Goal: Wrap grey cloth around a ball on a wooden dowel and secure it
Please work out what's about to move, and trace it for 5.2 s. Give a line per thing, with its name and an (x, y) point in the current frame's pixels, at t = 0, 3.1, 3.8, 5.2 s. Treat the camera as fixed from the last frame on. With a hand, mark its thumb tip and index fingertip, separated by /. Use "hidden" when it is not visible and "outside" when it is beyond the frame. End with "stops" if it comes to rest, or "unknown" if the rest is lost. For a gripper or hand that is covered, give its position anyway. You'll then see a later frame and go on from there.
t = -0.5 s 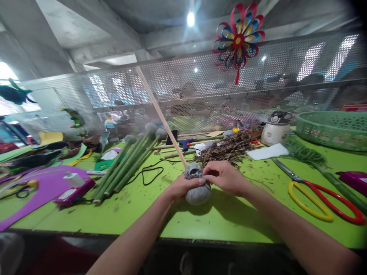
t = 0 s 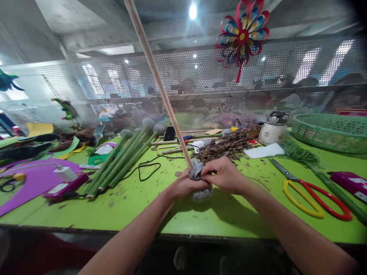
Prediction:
wooden dowel with grey cloth-wrapped ball: (199, 183) (193, 178) (194, 181) (195, 189)
left hand: (209, 186)/(209, 180) (204, 176)/(201, 174) (204, 177)/(200, 182) (205, 185)/(201, 179)
right hand: (204, 178)/(200, 181) (187, 170)/(194, 174) (191, 171)/(197, 178) (185, 179)/(190, 179)

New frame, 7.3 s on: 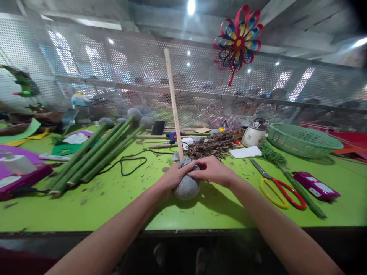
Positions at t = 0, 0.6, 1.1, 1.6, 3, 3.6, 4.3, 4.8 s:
wooden dowel with grey cloth-wrapped ball: (186, 182) (188, 184) (187, 183) (192, 168) (190, 173) (179, 164) (176, 163) (172, 161)
left hand: (195, 162)/(197, 167) (203, 173)/(200, 179) (202, 169)/(202, 172) (203, 178)/(198, 164) (198, 174)/(198, 171) (179, 161)/(182, 157) (174, 159)/(178, 157) (175, 158)/(178, 155)
right hand: (190, 175)/(187, 172) (191, 179)/(188, 177) (189, 176)/(195, 176) (192, 167)/(196, 165) (205, 161)/(198, 149) (206, 171)/(206, 170) (191, 180)/(187, 182) (200, 165)/(195, 164)

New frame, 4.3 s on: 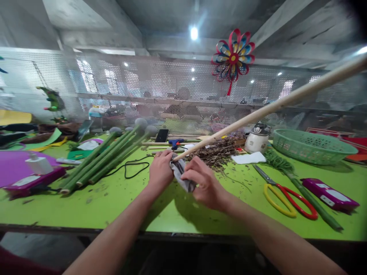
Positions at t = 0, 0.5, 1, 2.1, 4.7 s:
wooden dowel with grey cloth-wrapped ball: (175, 164) (172, 164) (175, 165) (176, 165) (190, 160)
left hand: (174, 162)/(178, 160) (175, 161)/(178, 159) (177, 164)/(181, 161) (178, 161)/(181, 161) (207, 171)/(215, 170)
right hand: (188, 179)/(183, 181) (196, 165)/(191, 164) (183, 172)/(186, 174) (280, 181)/(281, 182) unknown

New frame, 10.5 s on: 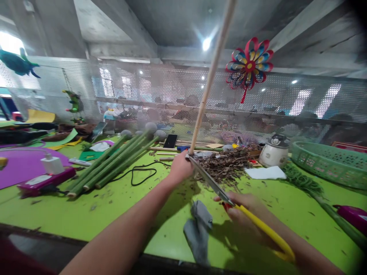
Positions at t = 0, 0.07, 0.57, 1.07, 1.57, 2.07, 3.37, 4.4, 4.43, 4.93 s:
wooden dowel with grey cloth-wrapped ball: (190, 158) (186, 159) (192, 168) (195, 174) (204, 185) (205, 192) (209, 198) (208, 199) (208, 199) (204, 202)
scissors with red and yellow handles: (232, 205) (230, 203) (276, 203) (283, 205) stops
grey cloth scrap: (198, 229) (198, 229) (198, 229) (229, 197) (247, 178) hidden (251, 178) stops
left hand: (198, 161)/(196, 160) (196, 158)/(193, 158) (201, 161)/(200, 161) (206, 167)/(204, 167) (216, 182)/(214, 179) (217, 186)/(218, 183) (218, 186)/(216, 187) (216, 184)/(214, 183) (216, 183)/(214, 182) (213, 187)/(210, 187)
right hand: (226, 211)/(218, 206) (224, 212)/(220, 204) (278, 206)/(270, 194) unknown

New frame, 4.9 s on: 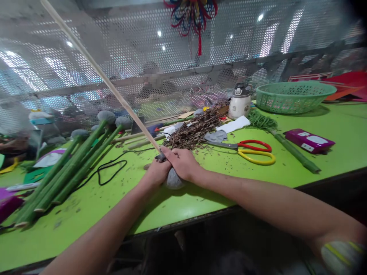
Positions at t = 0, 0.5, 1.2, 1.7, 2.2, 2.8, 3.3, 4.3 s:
right hand: (162, 150)/(167, 163) (164, 145)/(162, 158) (176, 171)/(163, 152) (176, 176)/(162, 155) (176, 177)/(162, 154) (176, 175)/(163, 153) (175, 172)/(162, 154) (166, 168)/(160, 154)

